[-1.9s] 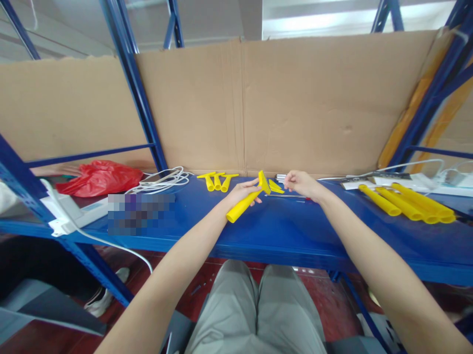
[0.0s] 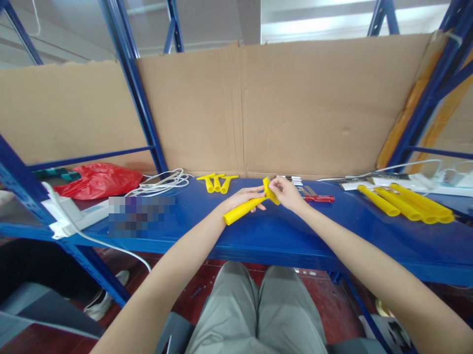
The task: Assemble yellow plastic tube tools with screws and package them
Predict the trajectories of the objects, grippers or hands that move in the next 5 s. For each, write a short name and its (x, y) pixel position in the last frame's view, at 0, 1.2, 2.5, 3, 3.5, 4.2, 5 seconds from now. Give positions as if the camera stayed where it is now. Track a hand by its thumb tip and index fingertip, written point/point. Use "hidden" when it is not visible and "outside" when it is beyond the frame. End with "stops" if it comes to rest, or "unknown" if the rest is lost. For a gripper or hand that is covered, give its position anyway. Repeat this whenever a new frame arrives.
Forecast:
red-handled screwdriver: (310, 198) (310, 198) (310, 198) (310, 198) (310, 198) (307, 201) (305, 188)
left hand: (266, 194)/(270, 186) (269, 195)/(271, 186) (269, 195)/(271, 185) (254, 184)/(253, 174) (255, 186)/(253, 176) (255, 186)/(252, 176) (254, 189)/(252, 180)
right hand: (270, 185)/(272, 188) (270, 186)/(273, 186) (268, 185)/(266, 184) (290, 195)/(290, 185) (320, 195)/(317, 185) (309, 206)/(309, 203) (306, 193)/(309, 191)

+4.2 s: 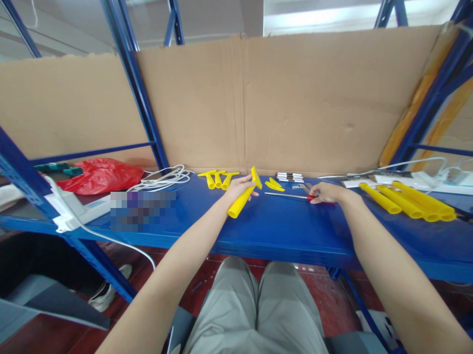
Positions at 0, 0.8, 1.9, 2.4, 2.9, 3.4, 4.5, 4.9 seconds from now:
red-handled screwdriver: (309, 198) (306, 185) (306, 186) (306, 186) (300, 192) (291, 188) (287, 187) (287, 187)
left hand: (257, 183)/(254, 173) (256, 186)/(253, 177) (258, 185)/(259, 177) (258, 187)/(258, 178) (254, 189)/(252, 177) (247, 185)/(244, 175) stops
right hand: (310, 203)/(310, 200) (308, 190)/(310, 188) (307, 190)/(310, 185) (308, 191)/(309, 188) (298, 198)/(302, 196) (288, 192)/(292, 189) (288, 187)/(288, 189) (288, 189)/(289, 186)

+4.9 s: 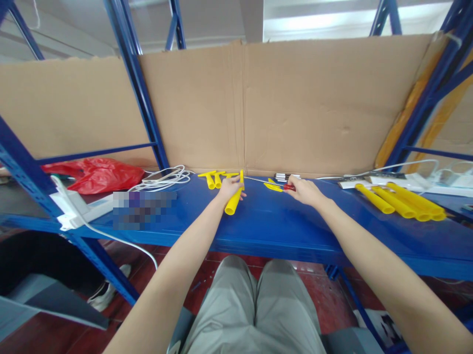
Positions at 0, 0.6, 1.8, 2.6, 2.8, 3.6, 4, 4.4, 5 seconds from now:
red-handled screwdriver: (285, 187) (287, 186) (290, 182) (287, 181) (290, 175) (289, 172) stops
right hand: (286, 189)/(287, 186) (288, 189)/(288, 186) (290, 184)/(291, 184) (296, 185)/(292, 180) (296, 177)/(293, 173) (296, 170)/(298, 167) (295, 173)/(301, 167) (297, 169)/(304, 163) (299, 170)/(307, 163)

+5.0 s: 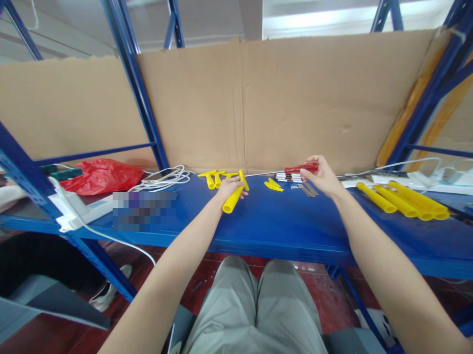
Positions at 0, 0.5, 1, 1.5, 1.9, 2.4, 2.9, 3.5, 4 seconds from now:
right hand: (299, 169)/(308, 162) (299, 165)/(308, 161) (305, 157)/(309, 163) (295, 168)/(304, 171) (297, 166)/(306, 153) (301, 162)/(312, 146) (301, 163)/(303, 157) (301, 164)/(302, 165) (299, 161)/(302, 166)

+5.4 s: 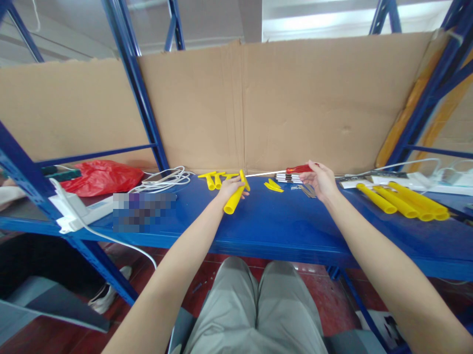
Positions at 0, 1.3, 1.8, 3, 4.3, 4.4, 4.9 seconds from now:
yellow plastic T-shaped tube tool: (236, 198) (236, 199) (236, 199) (242, 198) (254, 202) stops
red-handled screwdriver: (291, 170) (306, 185) (315, 193) stops
left hand: (245, 184)/(243, 177) (246, 184)/(245, 176) (245, 185)/(245, 177) (250, 191)/(248, 180) (266, 202)/(267, 192) (266, 205)/(267, 194) (262, 200)/(264, 194)
right hand: (305, 157)/(306, 165) (320, 176)/(323, 177) (328, 190)/(326, 190) (334, 191)/(331, 195) (328, 187)/(326, 190) stops

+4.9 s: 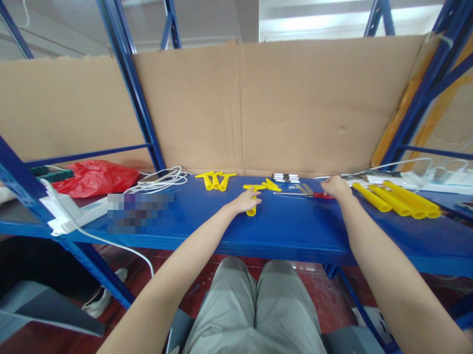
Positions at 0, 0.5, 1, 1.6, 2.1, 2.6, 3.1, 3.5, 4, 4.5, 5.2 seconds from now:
black and white packaging card: (286, 176) (286, 176) (286, 176) (286, 176) (282, 177) (282, 175) (280, 166) (277, 171) (261, 174) (264, 168) (268, 166)
left hand: (260, 200)/(261, 194) (249, 192)/(255, 187) (240, 190)/(246, 187) (241, 189)/(248, 187) (241, 189)/(250, 186) (242, 189)/(250, 186) (242, 188)/(250, 185) (247, 175)/(252, 182) (252, 178)/(255, 181) (246, 179)/(251, 180) (257, 195)/(250, 187)
right hand: (325, 187)/(321, 192) (323, 186)/(321, 192) (311, 181)/(310, 184) (288, 174)/(296, 171) (290, 177)/(293, 176) (291, 173)/(296, 171) (286, 164)/(291, 161) (284, 170)/(288, 166) (272, 174)/(274, 169) (278, 169)/(278, 170) (281, 168)/(281, 169)

